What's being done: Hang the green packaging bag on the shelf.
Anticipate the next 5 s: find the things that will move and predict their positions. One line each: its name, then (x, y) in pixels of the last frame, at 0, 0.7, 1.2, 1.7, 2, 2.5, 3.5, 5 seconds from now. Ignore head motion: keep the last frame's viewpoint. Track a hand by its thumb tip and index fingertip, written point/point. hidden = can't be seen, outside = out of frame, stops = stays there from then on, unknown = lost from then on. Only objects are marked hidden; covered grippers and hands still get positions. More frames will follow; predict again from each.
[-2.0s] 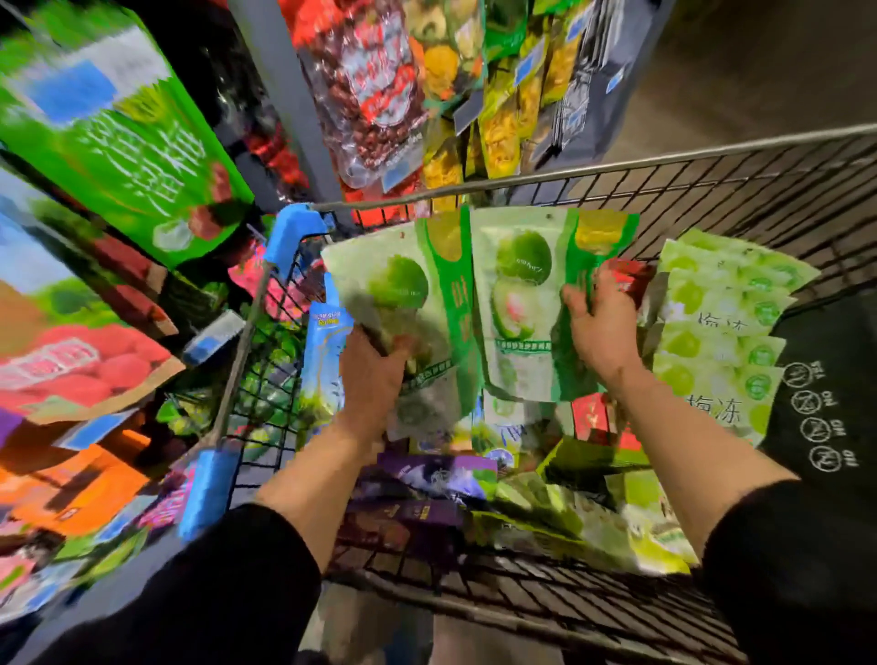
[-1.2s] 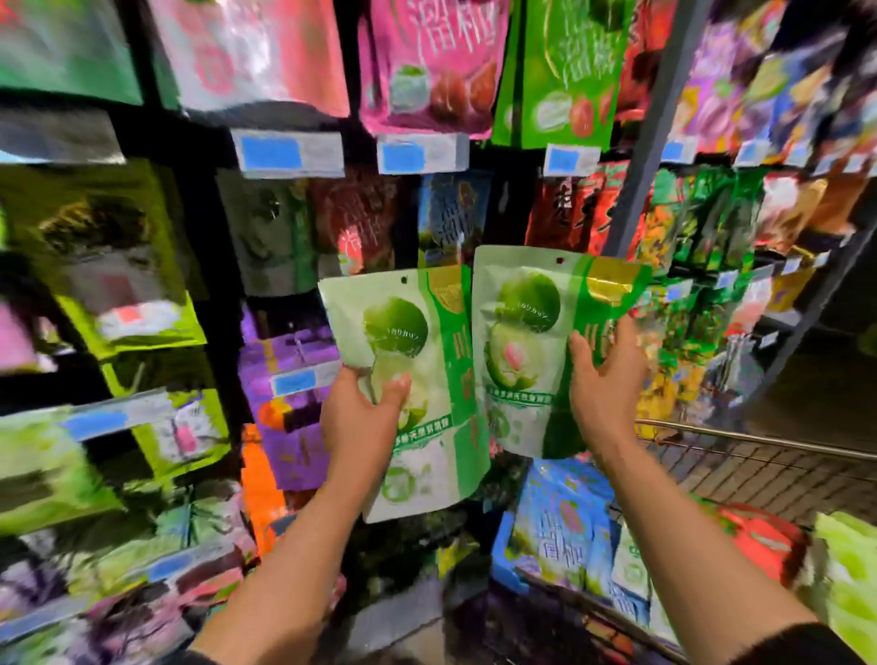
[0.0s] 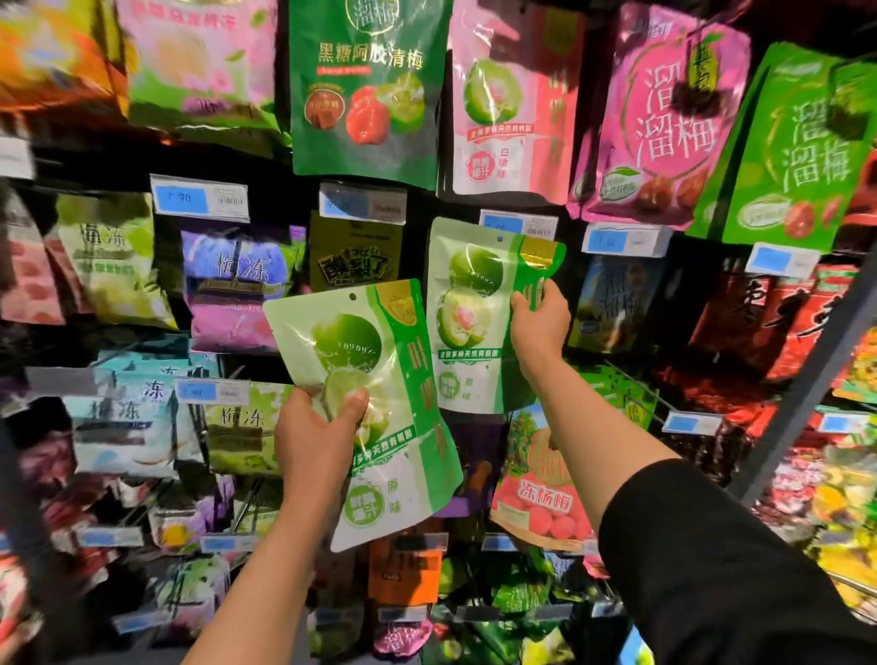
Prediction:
green and white plum pouch: (486, 315) (487, 308) (494, 311) (490, 312) (486, 300) (491, 292) (500, 268) (515, 446)
green and white plum pouch: (370, 407) (398, 400) (408, 404) (416, 408) (429, 403) (455, 404) (448, 386) (400, 453)
left hand: (359, 389)/(340, 386) (393, 384)/(373, 377) (404, 383)/(382, 381) (414, 388)/(391, 382) (427, 388)/(410, 377) (456, 389)/(435, 377) (437, 368)/(430, 357) (398, 426)/(373, 359)
right hand: (518, 296)/(521, 291) (517, 289)/(519, 284) (521, 294)/(523, 291) (521, 292)/(545, 273) (518, 293)/(556, 249) (523, 300)/(527, 265) (538, 304)/(534, 268) (555, 401)/(601, 344)

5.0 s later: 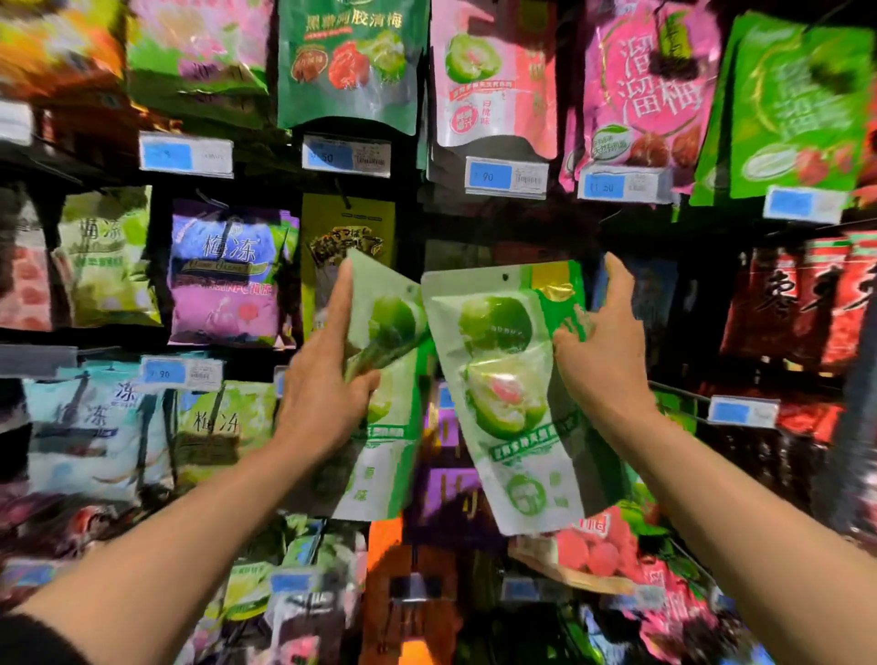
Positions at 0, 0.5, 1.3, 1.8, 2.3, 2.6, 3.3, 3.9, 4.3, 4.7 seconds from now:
green and white plum pouch: (521, 395) (479, 459) (534, 342) (495, 245) (494, 235) (490, 237) (488, 243) hidden hidden hidden
green and white plum pouch: (377, 391) (375, 589) (358, 386) (443, 376) (452, 362) (449, 362) (446, 364) (483, 300) (484, 285) (482, 292)
left hand: (377, 369)/(341, 257) (435, 380)/(429, 396) (364, 345)/(361, 318) (428, 337)/(429, 317) (440, 327)/(441, 308) (439, 329)/(439, 311) (436, 332)/(438, 315) (465, 255)/(450, 205) (473, 242)/(478, 178) (471, 247)/(478, 181)
right hand: (563, 330)/(608, 255) (526, 336)/(530, 346) (564, 272)/(572, 262) (508, 229)/(516, 229) (515, 227)/(521, 221) (514, 224)/(519, 216) (510, 221)/(538, 235) (511, 235)/(517, 236) (518, 219)/(522, 213) (512, 228)/(524, 225)

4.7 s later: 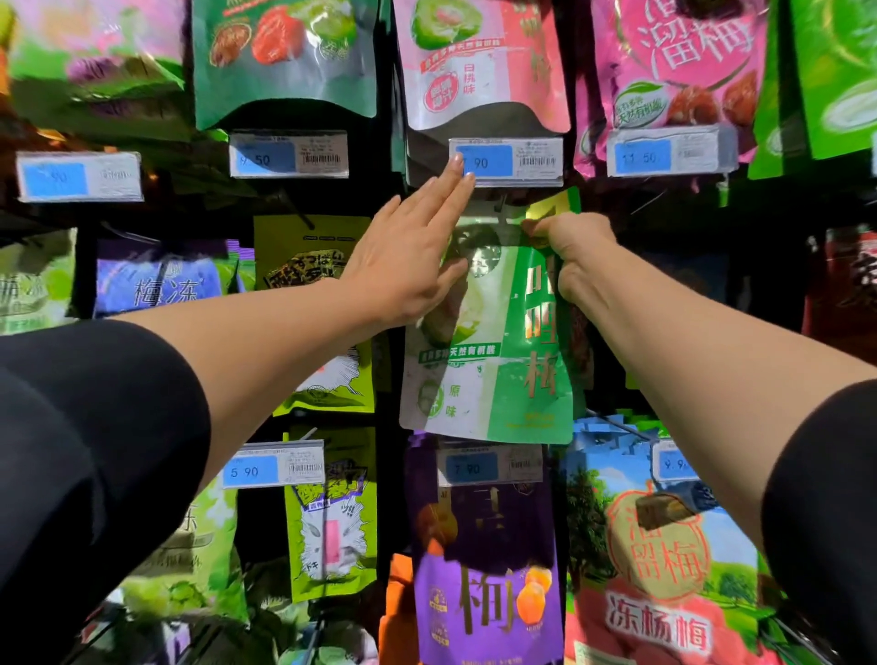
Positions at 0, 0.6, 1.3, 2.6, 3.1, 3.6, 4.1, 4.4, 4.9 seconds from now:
green and white plum pouch: (491, 318) (502, 316) hidden hidden hidden (491, 268) (491, 268) (491, 268) hidden
green and white plum pouch: hidden hidden hidden hidden hidden outside (682, 289) (563, 323) (517, 278)
green and white plum pouch: hidden hidden hidden outside outside outside (478, 361) (385, 391) (402, 348)
left hand: (469, 258)/(468, 168) (509, 339)/(491, 242) unknown
right hand: (521, 229)/(537, 225) (587, 352)/(620, 354) unknown

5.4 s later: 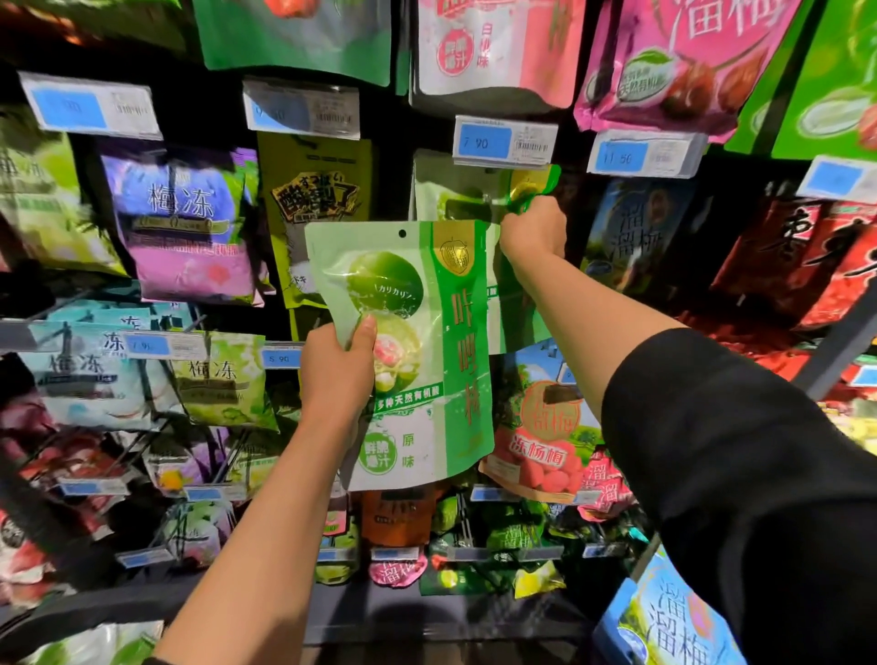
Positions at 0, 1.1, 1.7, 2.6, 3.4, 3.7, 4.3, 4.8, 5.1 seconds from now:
green and white plum pouch: (486, 226) (479, 170) hidden hidden hidden hidden hidden hidden hidden
green and white plum pouch: (408, 352) (486, 311) (476, 266) (461, 274) (476, 267) (482, 267) (468, 262) (461, 255) (461, 255)
left hand: (367, 310)/(377, 327) (455, 270)/(441, 267) (453, 218)/(466, 140) (451, 218)/(463, 144) (452, 219)/(462, 142) (448, 220)/(460, 143) (442, 233)/(461, 147) (643, 468)/(642, 440) outside/(826, 654)
right hand: (515, 213)/(520, 211) (527, 235)/(533, 222) (518, 192)/(524, 178) (506, 211)/(512, 205) (517, 202)/(524, 192) (521, 204)/(523, 194) (507, 198)/(512, 202) (688, 438)/(707, 440) outside

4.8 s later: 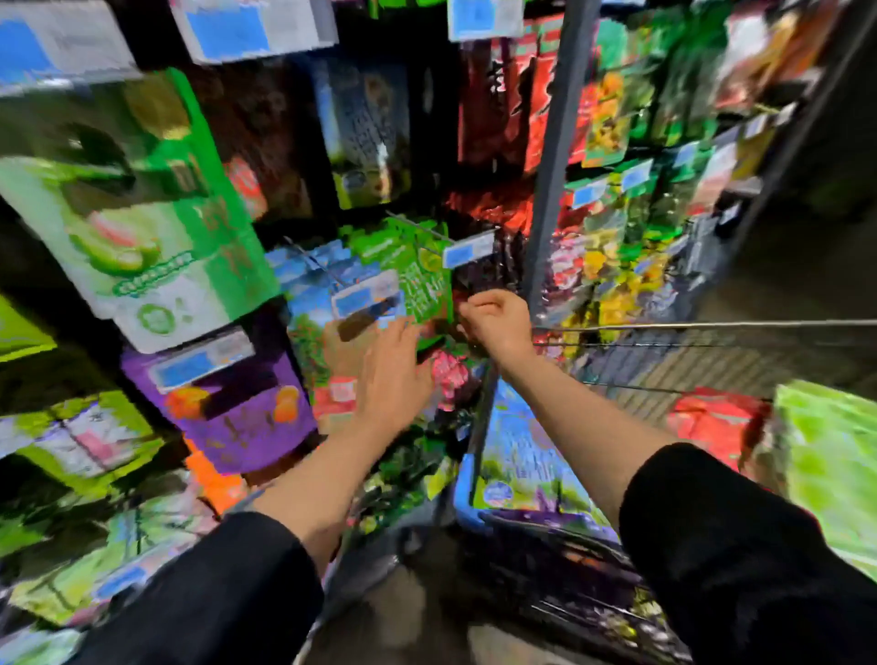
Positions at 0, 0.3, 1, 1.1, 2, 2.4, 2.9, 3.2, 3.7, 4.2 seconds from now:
light green plum jelly bag: hidden hidden (864, 609) (867, 614) outside (874, 457) (736, 284) (494, 200) outside outside
light green plum jelly bag: hidden hidden (762, 603) (762, 603) (772, 572) (765, 458) (617, 331) (389, 299) outside outside
left hand: (424, 364)/(420, 337) (598, 433)/(598, 422) (780, 542)/(770, 539) (780, 555)/(765, 543) (739, 520)/(753, 520) (746, 410)/(744, 400) (603, 278)/(593, 287) (358, 213)/(349, 234) outside unknown
right hand: (459, 315)/(470, 310) (681, 414)/(682, 407) outside outside outside outside (739, 255)/(741, 247) (501, 157)/(509, 150) outside unknown

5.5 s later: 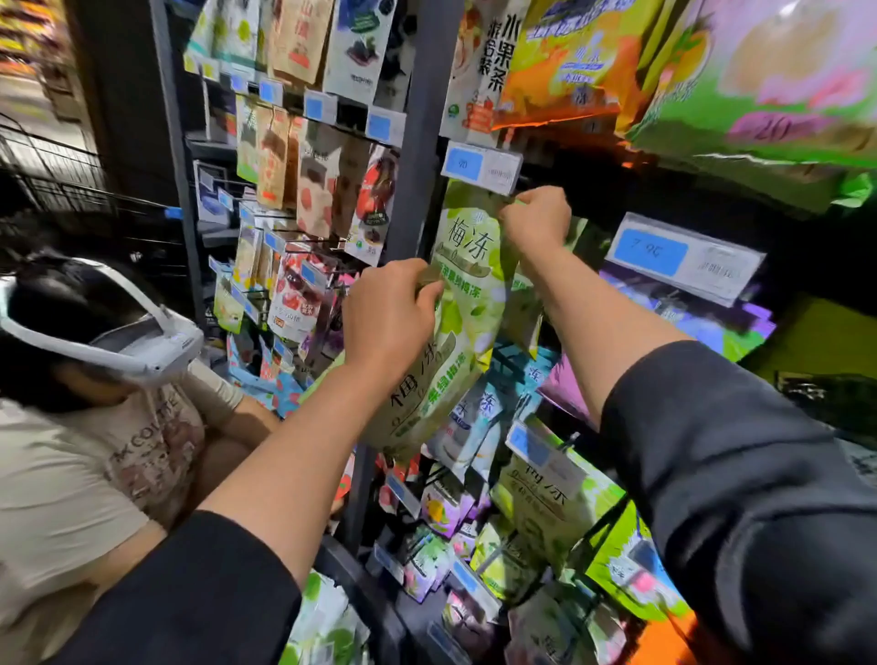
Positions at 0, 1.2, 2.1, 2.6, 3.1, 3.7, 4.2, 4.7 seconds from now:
light green plum jelly bag: (473, 261) (520, 242) hidden hidden hidden hidden hidden hidden
light green plum jelly bag: (425, 377) (436, 361) (477, 303) (470, 275) (482, 274) (516, 265) hidden hidden
left hand: (439, 274)/(429, 295) (411, 294)/(372, 281) (439, 220)/(463, 156) (424, 218)/(460, 158) (429, 225)/(460, 161) (521, 349)/(526, 307) outside unknown
right hand: (509, 220)/(510, 219) (464, 319)/(463, 304) (490, 234)/(507, 223) (503, 218)/(510, 210) (515, 226)/(518, 221) (567, 340)/(580, 334) outside unknown

